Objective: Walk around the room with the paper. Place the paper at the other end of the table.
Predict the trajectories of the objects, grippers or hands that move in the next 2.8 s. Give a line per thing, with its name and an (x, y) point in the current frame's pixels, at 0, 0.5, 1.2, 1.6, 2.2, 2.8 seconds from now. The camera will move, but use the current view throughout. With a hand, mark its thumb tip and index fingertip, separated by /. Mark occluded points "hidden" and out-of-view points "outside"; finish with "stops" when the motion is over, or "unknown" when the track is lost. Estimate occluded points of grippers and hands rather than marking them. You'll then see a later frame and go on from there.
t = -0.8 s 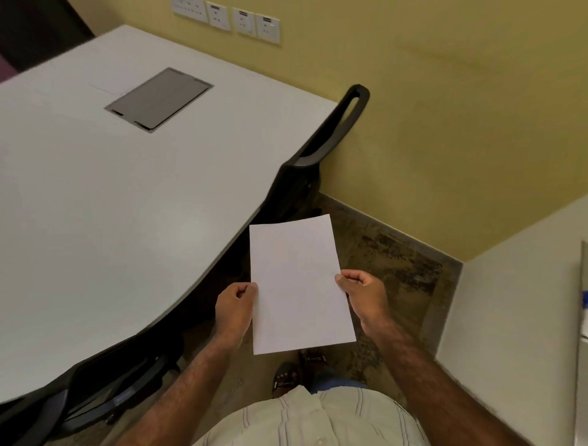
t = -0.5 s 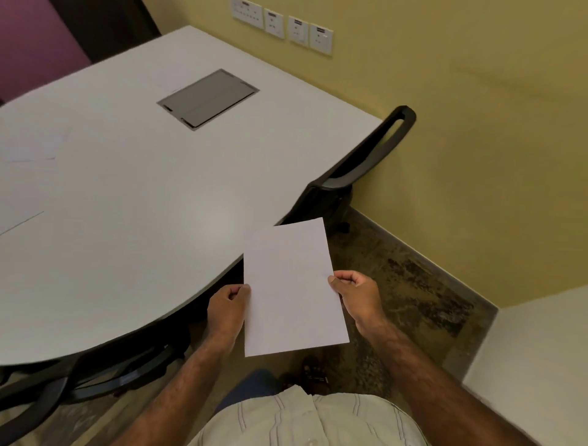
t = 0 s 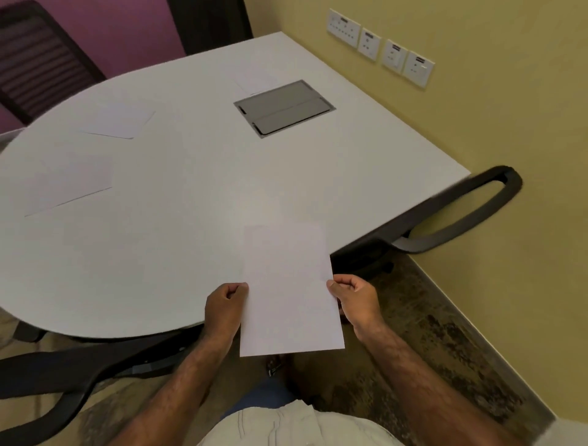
white sheet of paper: (288, 286) (260, 221) (273, 164) (295, 152) (306, 145) (304, 145)
left hand: (241, 282)/(246, 287) (221, 226)/(224, 230) (244, 169)/(247, 175) (270, 158)/(271, 163) (286, 152)/(286, 157) (279, 154)/(279, 161)
right hand: (328, 281)/(330, 279) (297, 215)/(299, 215) (302, 155)/(304, 154) (320, 146)/(322, 147) (328, 137)/(330, 139) (328, 134)/(330, 137)

